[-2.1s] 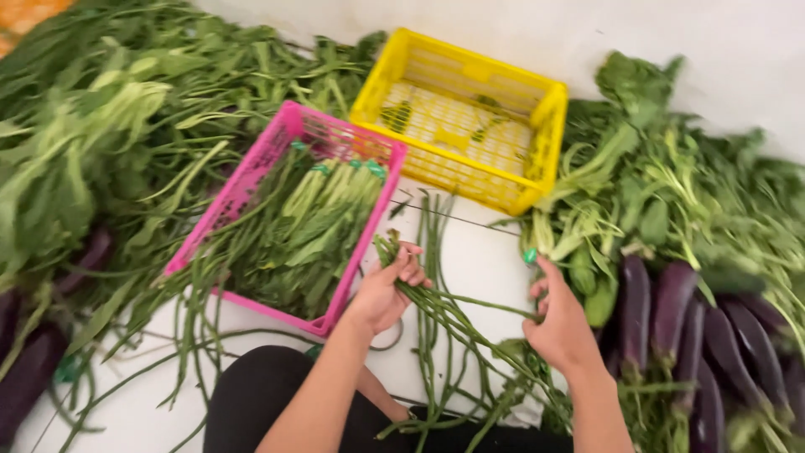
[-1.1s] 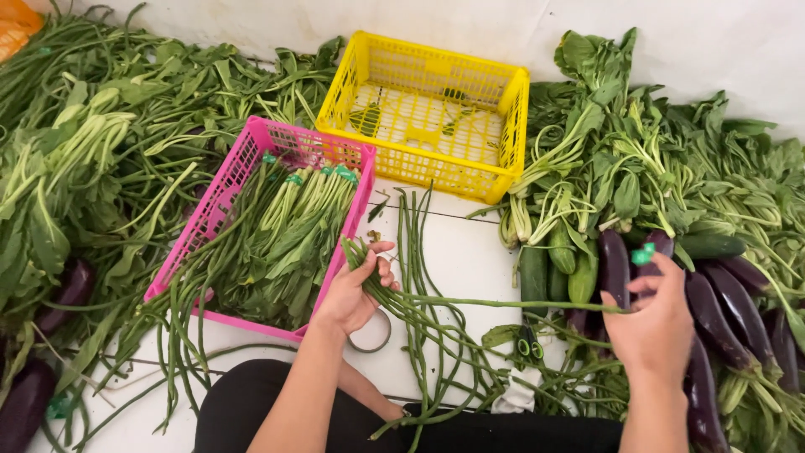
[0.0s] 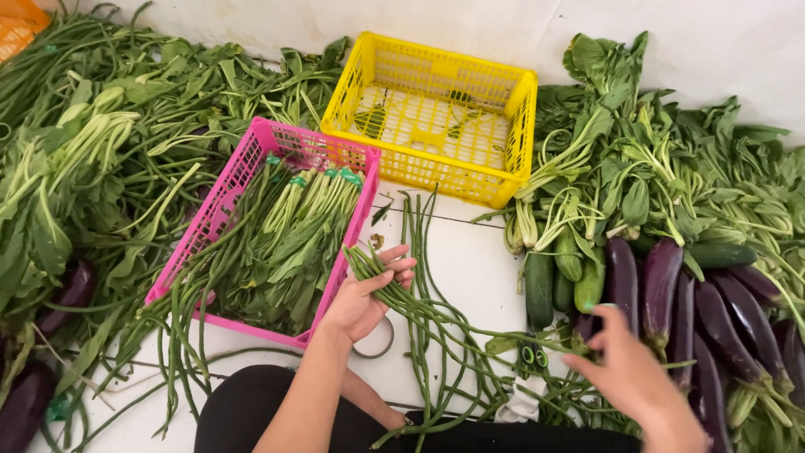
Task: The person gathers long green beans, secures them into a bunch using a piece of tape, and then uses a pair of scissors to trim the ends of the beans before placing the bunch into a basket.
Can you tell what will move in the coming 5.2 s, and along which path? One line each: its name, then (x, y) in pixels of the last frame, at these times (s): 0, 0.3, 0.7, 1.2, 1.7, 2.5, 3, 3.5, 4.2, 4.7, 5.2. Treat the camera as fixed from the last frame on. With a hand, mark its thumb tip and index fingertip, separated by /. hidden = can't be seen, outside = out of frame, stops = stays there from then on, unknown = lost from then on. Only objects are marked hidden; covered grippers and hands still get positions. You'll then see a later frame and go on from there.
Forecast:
bunch of long green beans: (440, 320) (435, 324) (430, 328) (429, 328) (427, 329) (420, 309) (425, 337) (428, 335) (437, 343) (420, 342) (423, 347)
piece of green tape: (604, 307) (528, 326) (521, 324) (470, 285) (460, 255) (447, 217) (505, 232) (451, 271) (556, 271) (602, 288) (692, 308)
left hand: (393, 273)/(404, 251) (393, 275)/(406, 255) (394, 275)/(408, 255) (392, 270)/(407, 252) (395, 269)/(413, 260) (396, 257)/(414, 245) (396, 272)/(411, 248) (392, 268)/(401, 266) (378, 264)/(381, 265) (366, 263)/(370, 260) (371, 265)/(371, 271)
right hand: (563, 356)/(592, 310) (513, 350)/(530, 314) (502, 352)/(522, 310) (474, 315)/(482, 279) (439, 257)/(473, 216) (430, 255)/(456, 216) (475, 283)/(509, 237) (459, 333)/(469, 274) (560, 347)/(570, 266) (596, 360)/(613, 285) (666, 368)/(724, 298)

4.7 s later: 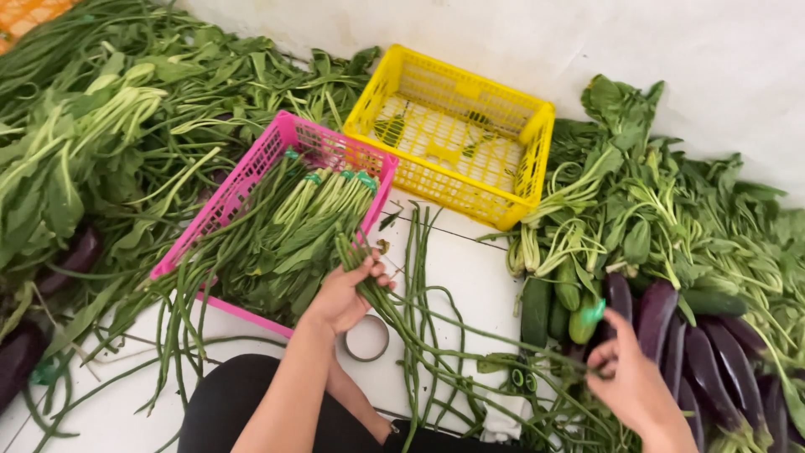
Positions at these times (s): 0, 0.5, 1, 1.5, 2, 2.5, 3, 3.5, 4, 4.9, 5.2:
bunch of long green beans: (415, 342) (417, 347) (418, 346) (419, 336) (405, 335) (411, 316) (414, 317) (416, 318) (421, 311) (409, 342) (402, 332)
piece of green tape: (595, 311) (677, 340) (553, 267) (426, 314) (476, 258) (452, 208) (456, 207) (419, 212) (449, 261) (527, 283) (486, 243)
left hand: (373, 260)/(376, 258) (378, 262)/(378, 267) (387, 271)/(390, 276) (363, 250)/(367, 253) (385, 259)/(395, 253) (400, 252)/(412, 245) (399, 248)/(409, 233) (393, 239)/(401, 230) (369, 226)/(377, 226) (388, 252)/(400, 253) (382, 245)/(399, 245)
right hand: (582, 379)/(605, 310) (647, 395)/(707, 335) (509, 303)/(540, 268) (436, 338)/(433, 311) (466, 274)/(476, 257) (435, 221)/(459, 205) (432, 236)/(462, 212) (398, 247)/(432, 214) (455, 301)/(461, 268) (517, 318)/(532, 281) (477, 262)/(488, 241)

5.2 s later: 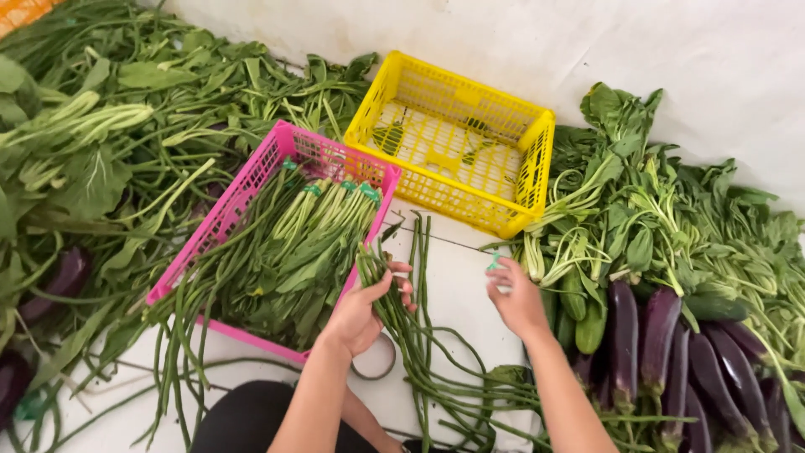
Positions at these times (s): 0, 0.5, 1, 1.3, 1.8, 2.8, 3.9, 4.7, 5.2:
bunch of long green beans: (415, 365) (413, 333) (411, 331) (417, 344) (418, 357) (414, 355) (410, 341) (421, 343) (408, 346)
piece of green tape: (494, 262) (475, 232) (457, 204) (416, 239) (469, 308) (494, 246) (431, 258) (461, 292) (553, 339)
left hand: (390, 272)/(408, 271) (390, 255)/(408, 253) (397, 255)/(407, 243) (392, 259)/(397, 245) (358, 262)/(368, 265) (381, 272)/(391, 269) (374, 271)/(381, 257) (356, 265)/(367, 268) (367, 256)/(374, 256)
right hand: (486, 283)/(496, 259) (425, 232)/(438, 214) (441, 227)/(460, 209) (401, 265)/(423, 239) (474, 354)/(475, 303) (466, 275)/(486, 244) (417, 289)/(443, 257) (468, 341)/(466, 288) (547, 380)/(557, 334)

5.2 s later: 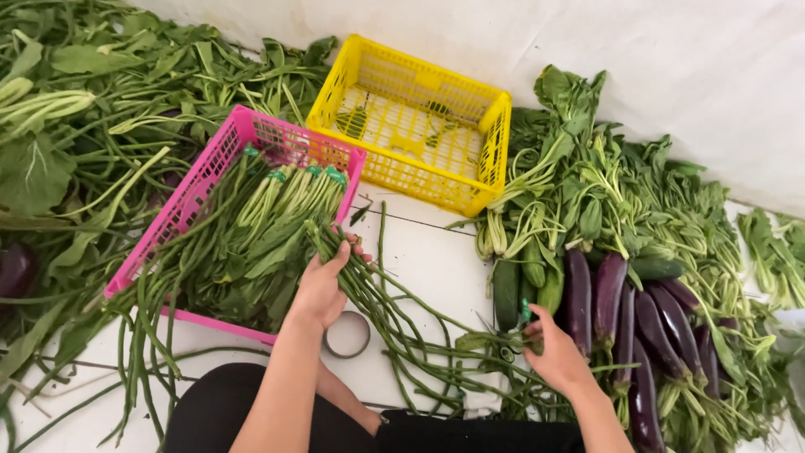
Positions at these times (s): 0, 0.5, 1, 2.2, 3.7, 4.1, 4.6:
bunch of long green beans: (390, 327) (386, 325) (390, 308) (377, 326) (393, 346) (374, 349) (401, 341)
piece of green tape: (525, 311) (485, 263) (412, 197) (382, 232) (498, 296) (489, 266) (469, 252)
left hand: (345, 242)/(352, 242) (347, 250)/(357, 247) (355, 240)/(366, 239) (349, 256)/(353, 243) (336, 250)/(343, 249) (352, 281)/(367, 272) (420, 312)/(429, 293)
right hand: (521, 349)/(528, 306) (481, 289)/(489, 264) (393, 232)/(413, 202) (354, 272)/(389, 232) (492, 338)/(505, 292) (479, 306)/(490, 272) (427, 305)/(475, 266)

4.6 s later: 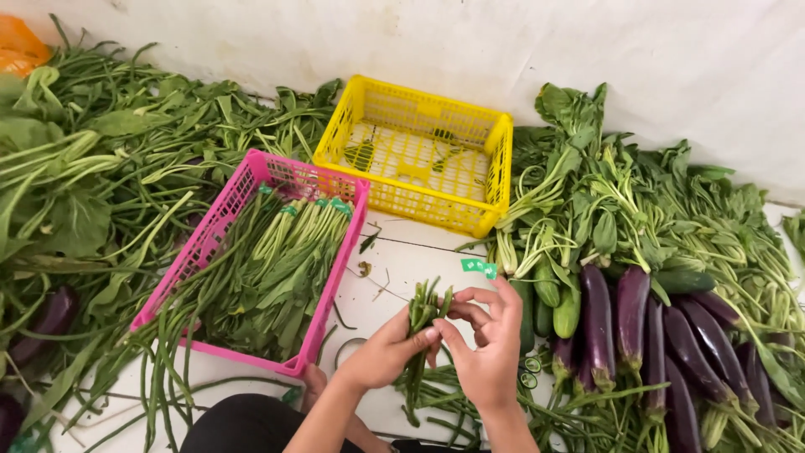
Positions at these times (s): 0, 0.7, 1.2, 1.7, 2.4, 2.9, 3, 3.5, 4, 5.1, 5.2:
bunch of long green beans: (418, 359) (429, 349) (438, 357) (446, 364) (429, 364) (425, 367) (424, 368) (431, 363) (424, 361) stops
piece of green tape: (479, 267) (489, 280) (495, 283) (483, 275) (455, 309) (431, 308) (431, 308) (444, 324) (438, 311) (439, 317) (438, 320)
left hand: (436, 330)/(445, 310) (440, 315)/(450, 311) (453, 328)/(451, 339) (468, 350)/(466, 359) (431, 359)/(441, 321) (429, 348)/(435, 319) (435, 346)/(435, 322) (446, 327)/(449, 326) (420, 306)/(440, 338) (410, 311)/(440, 327) (411, 315)/(439, 330)
right hand: (441, 322)/(487, 281) (450, 321)/(495, 295) (471, 313)/(508, 286) (479, 316)/(503, 278) (470, 326)/(478, 315) (440, 322)/(445, 318) (440, 322)/(447, 317) (463, 335)/(469, 323) (446, 322)/(449, 319) (453, 320)/(448, 315) (455, 320)/(450, 322)

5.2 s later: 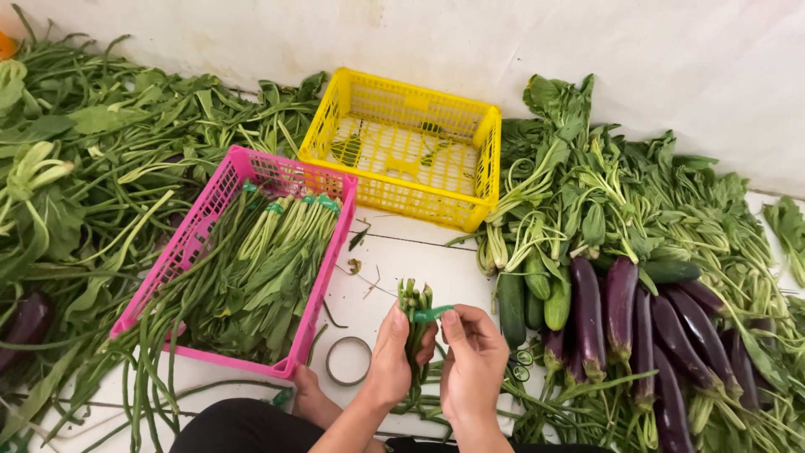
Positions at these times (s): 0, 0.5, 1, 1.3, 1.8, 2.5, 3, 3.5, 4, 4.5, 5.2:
bunch of long green beans: (414, 352) (421, 358) (421, 363) (413, 376) (423, 398) (400, 361) (401, 362) (404, 368) (420, 361) (478, 305) (415, 304)
piece of green tape: (430, 315) (425, 339) (423, 350) (414, 372) (420, 391) (346, 272) (340, 271) (342, 271) (365, 253) (475, 136) (451, 95)
left hand: (402, 310)/(432, 324) (410, 312)/(429, 360) (415, 317)/(432, 374) (416, 340)/(416, 395) (418, 351)/(424, 410) (348, 275)/(365, 290) (342, 275)/(356, 275) (329, 271)/(358, 278) (337, 258)/(392, 257) (463, 360)/(476, 381) (417, 439)/(415, 411)
right hand: (447, 314)/(443, 316) (447, 322)/(444, 322) (443, 326)/(438, 329) (427, 346)/(425, 334) (434, 367)/(430, 353) (385, 382)/(407, 393) (384, 381)/(406, 391) (380, 378)/(407, 388) (388, 361)/(401, 379) (459, 229)/(468, 259) (409, 184)/(424, 210)

